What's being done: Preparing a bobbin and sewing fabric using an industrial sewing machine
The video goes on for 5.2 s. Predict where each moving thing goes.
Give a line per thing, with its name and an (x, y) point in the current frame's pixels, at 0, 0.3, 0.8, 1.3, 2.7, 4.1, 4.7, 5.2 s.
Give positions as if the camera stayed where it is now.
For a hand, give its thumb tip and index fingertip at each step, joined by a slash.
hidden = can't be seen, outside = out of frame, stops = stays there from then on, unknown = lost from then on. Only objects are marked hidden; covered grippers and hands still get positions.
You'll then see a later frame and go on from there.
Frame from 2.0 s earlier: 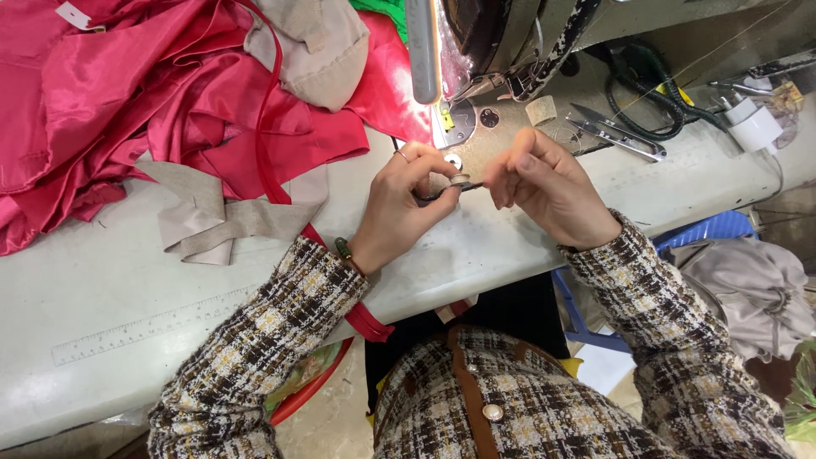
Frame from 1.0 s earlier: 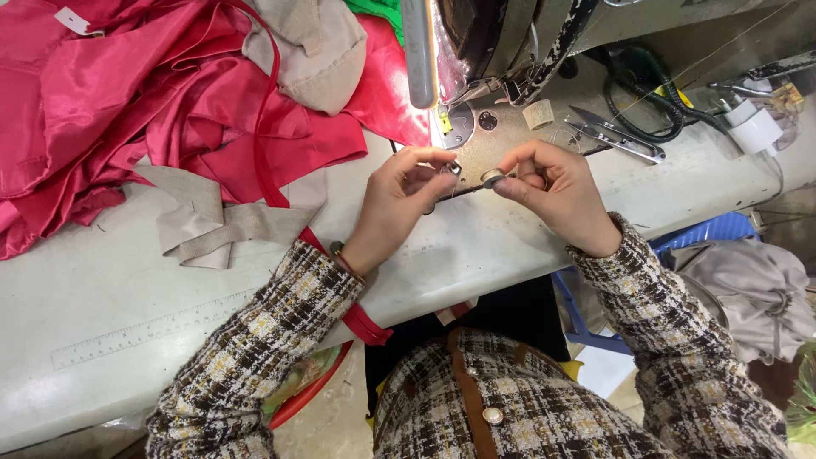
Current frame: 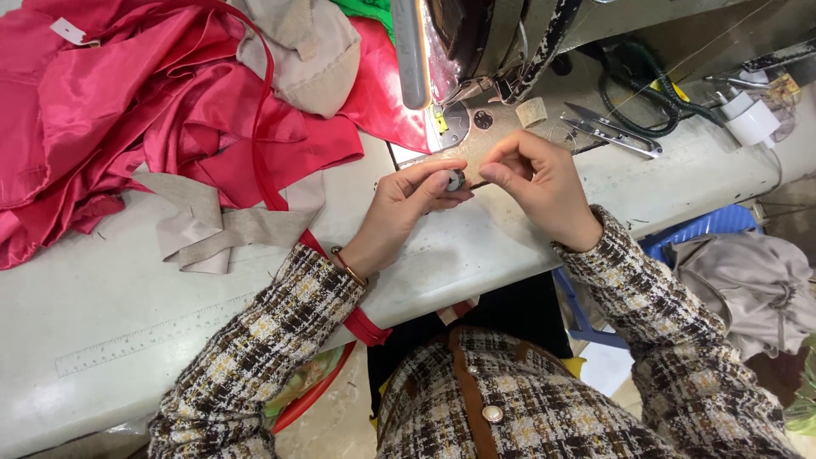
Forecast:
metal bobbin with beige thread: (453, 180) (463, 197) (459, 182) (455, 181) (454, 152) (454, 162) stops
left hand: (447, 175)/(465, 163) (460, 193)/(476, 181) (450, 177)/(462, 161) (464, 194)/(460, 159) (440, 152)/(438, 150) (439, 156)/(436, 165) (437, 160)/(431, 161) (443, 159)/(441, 158)
right hand: (481, 170)/(485, 168) (472, 168)/(482, 168) (518, 133)/(541, 148) (465, 182)/(442, 157) (455, 163)/(469, 140) (458, 158)/(460, 160) (455, 158)/(454, 159) (457, 156)/(459, 155)

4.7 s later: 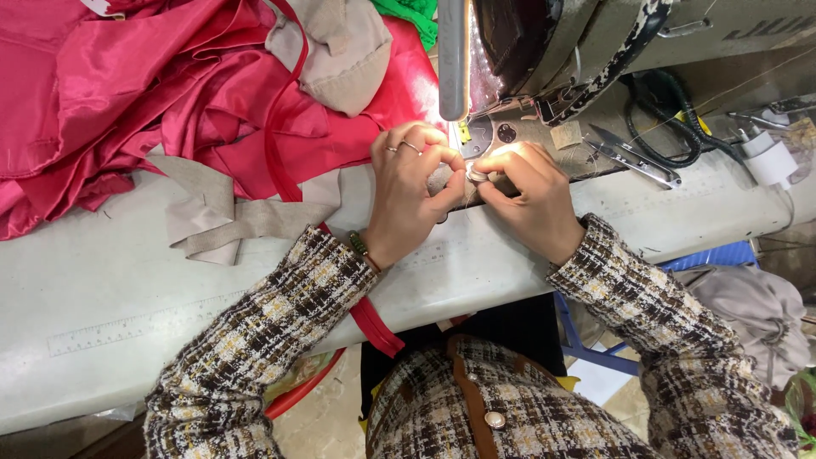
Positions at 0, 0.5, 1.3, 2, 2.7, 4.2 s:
metal bobbin with beige thread: (477, 173) (481, 170) (476, 179) (480, 166) (465, 154) (464, 153)
left hand: (462, 170)/(456, 172) (469, 170)/(466, 169) (467, 173)/(460, 179) (464, 168)/(463, 163) (461, 150)/(462, 145) (463, 152)/(459, 154)
right hand: (479, 170)/(479, 171) (481, 169)/(484, 167) (477, 177)/(480, 178) (478, 168)/(481, 161) (472, 159)/(481, 147) (595, 146)/(621, 125)

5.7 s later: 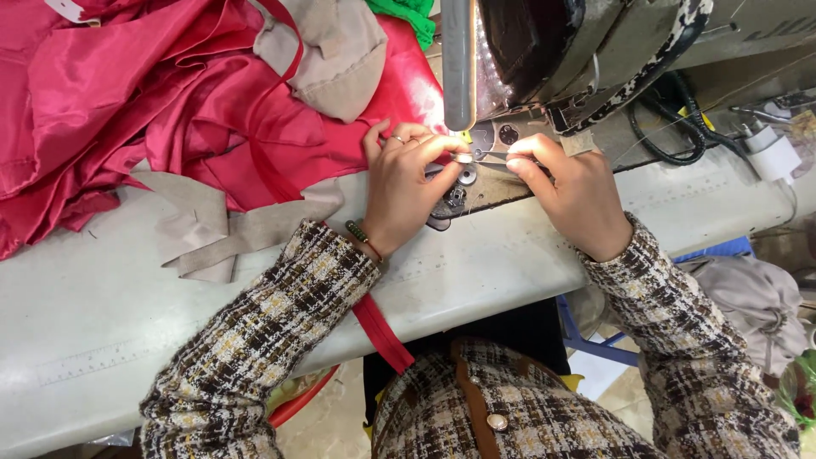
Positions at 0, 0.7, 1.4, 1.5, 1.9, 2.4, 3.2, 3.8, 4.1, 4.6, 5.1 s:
metal bobbin with beige thread: (463, 158) (465, 159) (469, 154) (469, 153) (470, 153) (471, 152) (473, 152) (473, 159) (466, 173) (476, 174) (478, 176)
silver thread snips: (513, 162) (512, 160) (515, 155) (516, 154) (518, 154) (516, 153) (518, 151) (546, 159) (529, 203) (543, 198) (529, 199)
left hand: (462, 160)/(464, 155) (465, 162)/(466, 156) (472, 163)/(466, 153) (470, 162)/(466, 152) (470, 162)/(468, 149) (471, 162)/(472, 147) (473, 160)/(476, 146) (476, 166)/(477, 151) (480, 182)/(486, 170) (479, 178)/(477, 170) (476, 181)/(477, 172)
right hand: (512, 160)/(514, 156) (506, 154)/(507, 152) (514, 147)/(513, 152) (516, 142)/(517, 147) (516, 146)/(516, 151) (514, 148)/(513, 157) (521, 147)/(522, 154) (514, 166)/(517, 168) (483, 184)/(480, 176) (493, 186)/(504, 171) (498, 167)/(505, 174)

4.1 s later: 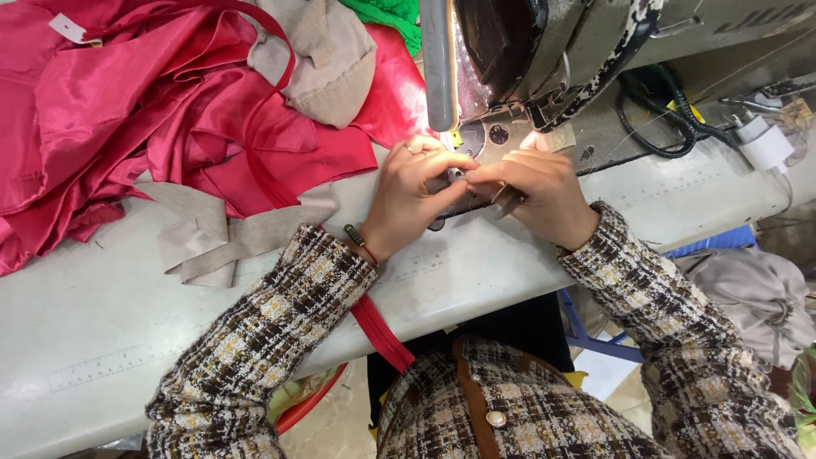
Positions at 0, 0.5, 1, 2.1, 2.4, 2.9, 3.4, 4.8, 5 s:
metal bobbin with beige thread: (455, 173) (464, 174) (466, 176) (456, 164) (456, 168) (456, 169) (460, 163) (470, 158) (472, 161)
silver thread snips: (510, 199) (526, 193) (514, 194) (495, 159) (496, 161) (497, 162) (517, 149) (522, 174) (517, 178)
left hand: (469, 181)/(473, 169) (468, 177)/(465, 170) (465, 181)/(465, 172) (463, 168)/(459, 161) (463, 170)/(460, 165) (462, 173)/(462, 165) (465, 170)/(459, 162) (470, 163)/(472, 143) (469, 168)/(473, 148)
right hand: (472, 183)/(469, 176) (482, 185)/(492, 170) (486, 167)/(493, 173) (481, 165)/(487, 146) (481, 168)/(483, 150) (482, 169)/(485, 149) (494, 153)/(500, 143) (479, 162)/(488, 161) (478, 158)/(486, 164)

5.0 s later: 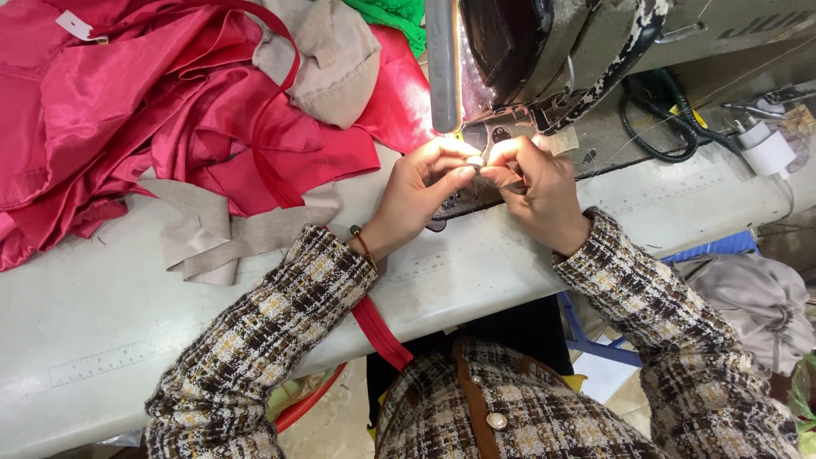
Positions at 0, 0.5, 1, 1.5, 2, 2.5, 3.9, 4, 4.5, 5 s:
metal bobbin with beige thread: (474, 163) (465, 156) (469, 166) (460, 155) (468, 161) (469, 164) (461, 170) (459, 165) (495, 188) (485, 192)
silver thread snips: (519, 181) (524, 167) (505, 192) (510, 190) (515, 187) (514, 183) (524, 176) (525, 172) (546, 179) (516, 222)
left hand: (471, 170)/(475, 151) (465, 163)/(466, 147) (470, 174)/(474, 159) (461, 164)/(459, 151) (468, 171)/(468, 153) (471, 172)/(471, 153) (463, 174)/(465, 164) (466, 170)/(462, 160) (487, 198)/(480, 172) (489, 209)/(489, 183)
right hand: (480, 161)/(489, 167) (494, 150)/(495, 146) (484, 163)/(495, 163) (474, 191)/(507, 142) (485, 157)/(489, 152) (488, 165)/(499, 158) (490, 158)/(501, 170) (497, 150)/(499, 167) (519, 155)/(521, 179) (512, 161)/(502, 180)

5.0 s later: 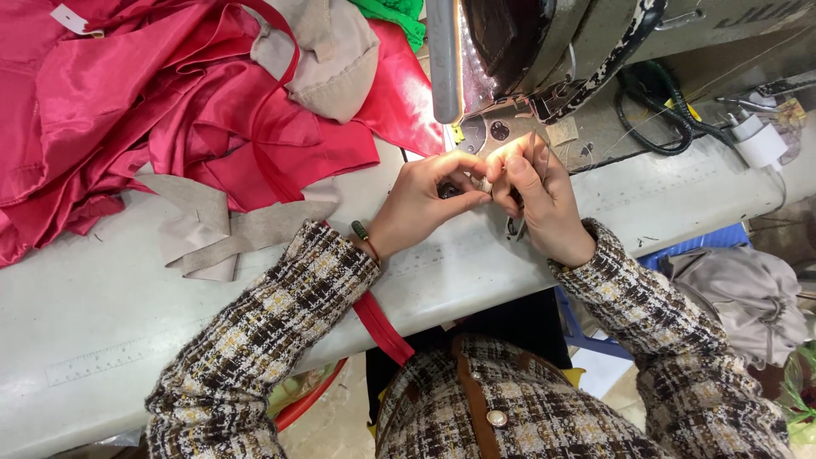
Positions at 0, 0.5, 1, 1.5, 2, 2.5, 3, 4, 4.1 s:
metal bobbin with beige thread: (486, 185) (488, 185) (480, 176) (472, 164) (466, 156) (449, 134) (481, 173) stops
silver thread snips: (516, 214) (524, 212) (523, 203) (525, 171) (541, 168) (541, 194) (610, 197) (543, 176) (536, 174)
left hand: (489, 202)/(489, 176) (490, 197)/(489, 172) (482, 189)/(481, 169) (478, 179)/(468, 158) (474, 172)/(461, 150) (450, 142)/(441, 134) (482, 187)/(481, 169) (487, 194)/(488, 149) (488, 195)/(490, 153)
right hand: (513, 153)/(502, 172) (520, 158)/(508, 175) (509, 167)/(503, 183) (476, 180)/(486, 164) (495, 164)/(504, 166) (495, 188)/(498, 186) (618, 130)/(628, 138) (498, 175)/(501, 157) (494, 169)/(497, 161)

